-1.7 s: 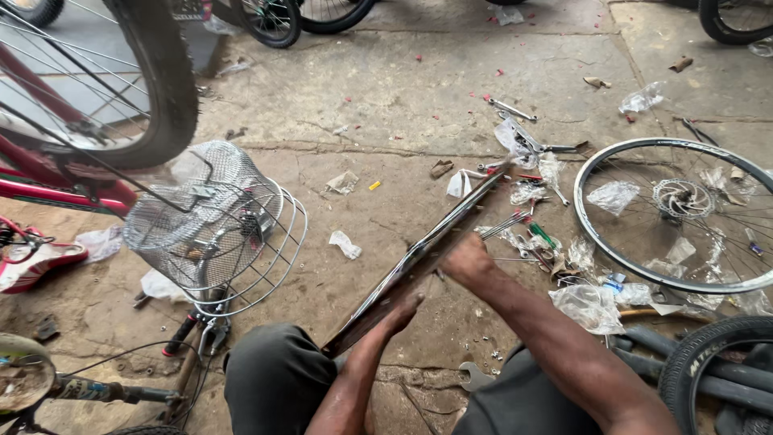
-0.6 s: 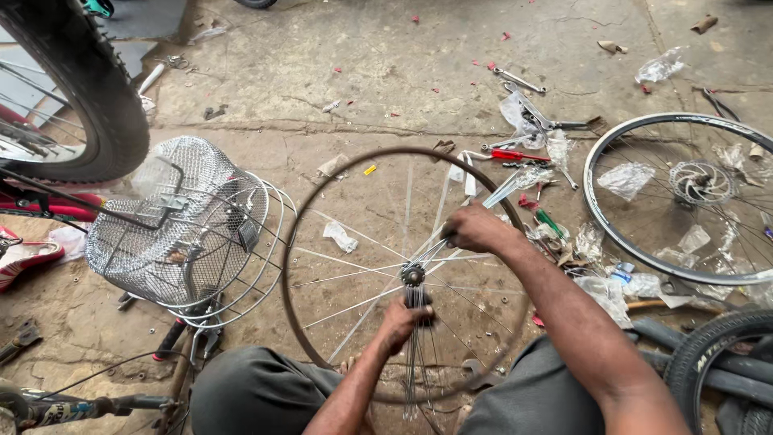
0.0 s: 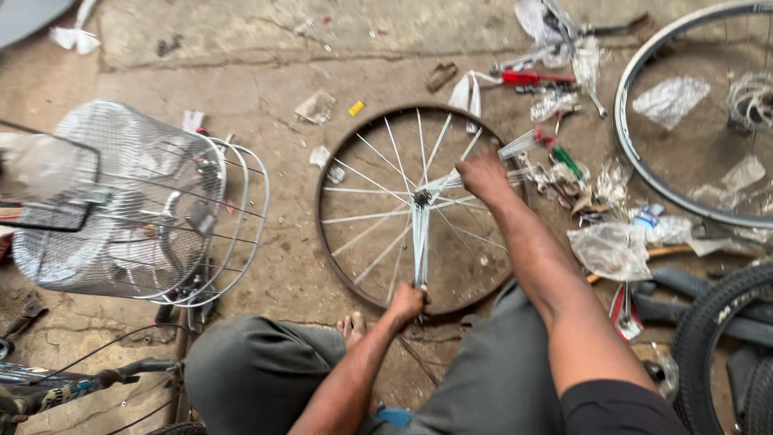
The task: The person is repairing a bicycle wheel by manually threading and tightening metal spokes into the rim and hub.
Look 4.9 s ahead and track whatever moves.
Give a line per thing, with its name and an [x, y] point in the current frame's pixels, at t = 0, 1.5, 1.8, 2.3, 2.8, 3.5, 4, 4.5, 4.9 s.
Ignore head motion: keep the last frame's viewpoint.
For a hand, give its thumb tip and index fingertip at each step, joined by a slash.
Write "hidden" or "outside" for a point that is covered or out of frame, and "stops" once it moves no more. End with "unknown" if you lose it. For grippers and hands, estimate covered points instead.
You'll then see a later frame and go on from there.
left hand: [428, 286]/[429, 290] [420, 245]/[407, 238] [426, 251]/[421, 243] [410, 247]/[404, 247] [399, 256]/[394, 254] [395, 253]/[400, 265] [414, 255]/[407, 264] [415, 266]/[414, 266] [417, 261]/[406, 263]
right hand: [467, 171]/[462, 172] [433, 236]/[436, 229] [437, 229]/[437, 216] [442, 226]/[444, 223] [477, 207]/[486, 203] [428, 238]/[434, 233] [432, 239]/[432, 234] [436, 243]/[436, 234] [428, 255]/[425, 247]

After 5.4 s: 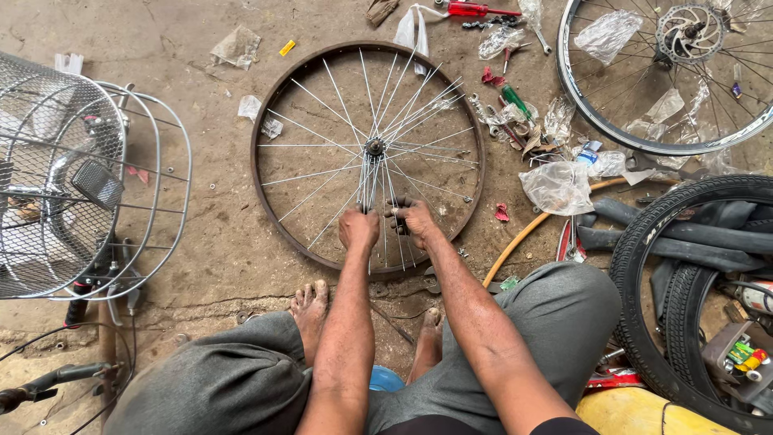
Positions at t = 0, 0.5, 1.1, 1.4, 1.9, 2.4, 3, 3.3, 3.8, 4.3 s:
rusty bicycle wheel with loose spokes: [370, 157] [373, 155] [377, 157] [373, 159] [379, 158] [395, 153] [396, 154] [391, 165] [383, 154] [328, 160]
left hand: [370, 217]/[367, 215] [391, 198]/[389, 217] [389, 207]/[369, 203] [375, 207]/[374, 207] [376, 199]/[370, 201] [380, 224]/[374, 224] [417, 229]/[407, 242] [423, 241]/[408, 246] [414, 251]/[400, 261] [393, 236]/[391, 246]
right hand: [392, 209]/[389, 202] [384, 213]/[381, 213] [408, 211]/[400, 212] [406, 222]/[402, 221] [373, 231]/[369, 233] [395, 248]/[404, 231] [429, 234]/[423, 220] [436, 244]/[430, 238] [433, 229]/[431, 224] [482, 234]/[483, 228]

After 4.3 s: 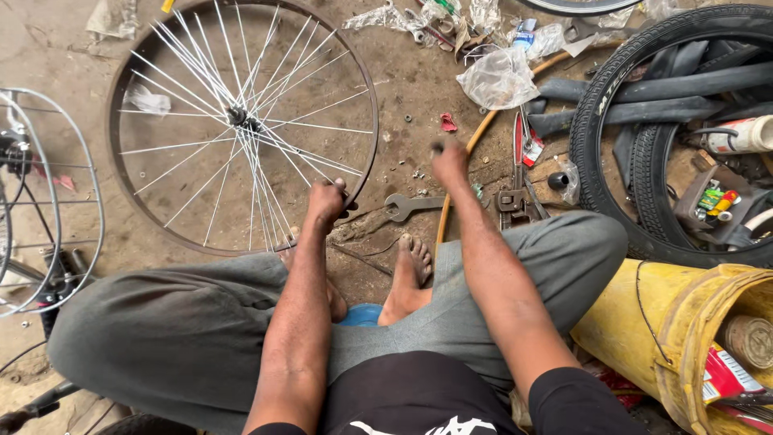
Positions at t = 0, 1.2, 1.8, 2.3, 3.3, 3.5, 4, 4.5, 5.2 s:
rusty bicycle wheel with loose spokes: [243, 124] [241, 123] [243, 123] [260, 101] [419, 149] [415, 155] [409, 154] [402, 163] [416, 163]
left hand: [342, 180]/[345, 191] [348, 181]/[345, 188] [348, 182]/[345, 191] [362, 150]/[361, 164] [471, 210]/[481, 220] [473, 210]/[483, 222] [468, 213]/[463, 224] [457, 216]/[454, 225] [460, 224]/[457, 229]
right hand: [433, 148]/[433, 141] [418, 156]/[416, 148] [402, 171]/[403, 169] [398, 166]/[399, 163] [522, 224]/[521, 207] [517, 247]/[517, 236] [485, 251]/[491, 242] [477, 248]/[485, 242] [481, 258]/[493, 247]

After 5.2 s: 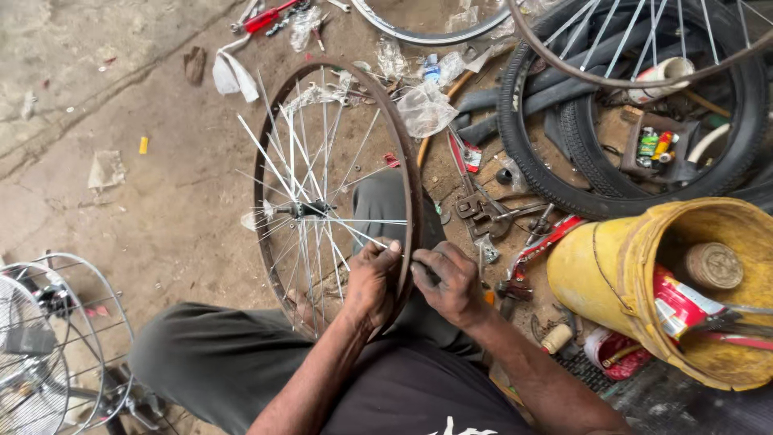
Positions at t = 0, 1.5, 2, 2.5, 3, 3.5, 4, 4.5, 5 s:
left hand: [393, 241]/[392, 247] [394, 242]/[394, 246] [402, 236]/[402, 245] [400, 236]/[404, 246] [397, 245]/[390, 236] [410, 241]/[410, 251] [414, 237]/[419, 247] [397, 267]/[397, 278] [409, 266]/[413, 276]
right hand: [412, 265]/[416, 252] [413, 265]/[416, 255] [419, 261]/[420, 253] [421, 257]/[429, 238] [420, 255]/[418, 244] [422, 255]/[418, 244] [429, 248]/[426, 240] [462, 221]/[454, 212] [469, 205]/[463, 199]

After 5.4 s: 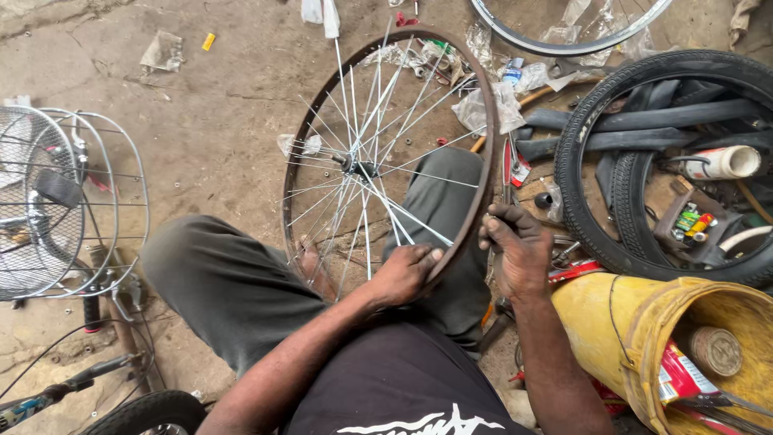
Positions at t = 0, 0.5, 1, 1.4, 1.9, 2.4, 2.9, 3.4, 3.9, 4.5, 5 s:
rusty bicycle wheel with loose spokes: [386, 169] [385, 170] [377, 166] [363, 136] [358, 140] [357, 143] [357, 146] [360, 149] [362, 154] [372, 153] [372, 162]
left hand: [439, 254]/[435, 270] [431, 248]/[428, 246] [436, 194]/[435, 203] [425, 177]/[434, 186] [427, 180]/[439, 189] [429, 181]/[440, 188] [431, 178]/[443, 186] [434, 178]/[444, 187] [433, 184]/[442, 189] [453, 176]/[458, 190] [449, 185]/[454, 197]
right hand: [493, 222]/[493, 210] [494, 221]/[493, 211] [481, 205]/[481, 196] [472, 180]/[469, 167] [448, 196]/[449, 186] [439, 193]/[445, 183] [442, 191]/[447, 184] [443, 191]/[448, 182] [450, 194]/[453, 183] [466, 192]/[469, 188] [466, 198]/[468, 194]

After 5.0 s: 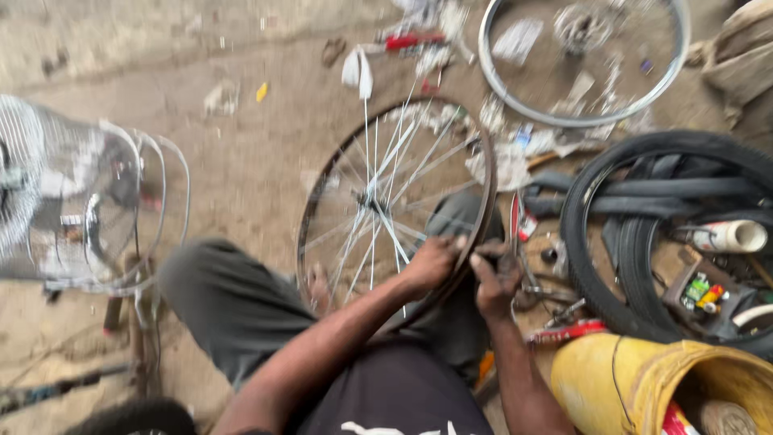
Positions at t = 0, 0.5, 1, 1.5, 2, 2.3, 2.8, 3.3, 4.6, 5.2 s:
rusty bicycle wheel with loose spokes: [394, 215] [394, 210] [378, 215] [380, 214] [373, 212] [375, 207] [379, 202] [377, 203] [372, 202] [378, 209]
left hand: [462, 243]/[465, 255] [452, 260]/[448, 272] [380, 299]/[388, 300] [402, 313]/[402, 313] [387, 283]/[384, 276] [398, 249]/[401, 238] [401, 252]/[404, 231] [402, 253]/[403, 235] [386, 223]/[399, 239] [393, 227]/[403, 230]
right hand: [478, 258]/[480, 254] [475, 261]/[478, 254] [436, 314]/[432, 301] [425, 171]/[423, 166] [412, 255]/[421, 245] [406, 237]/[410, 231] [373, 188]/[370, 190] [380, 153]/[388, 158] [389, 252]/[400, 247] [539, 202]/[552, 177]

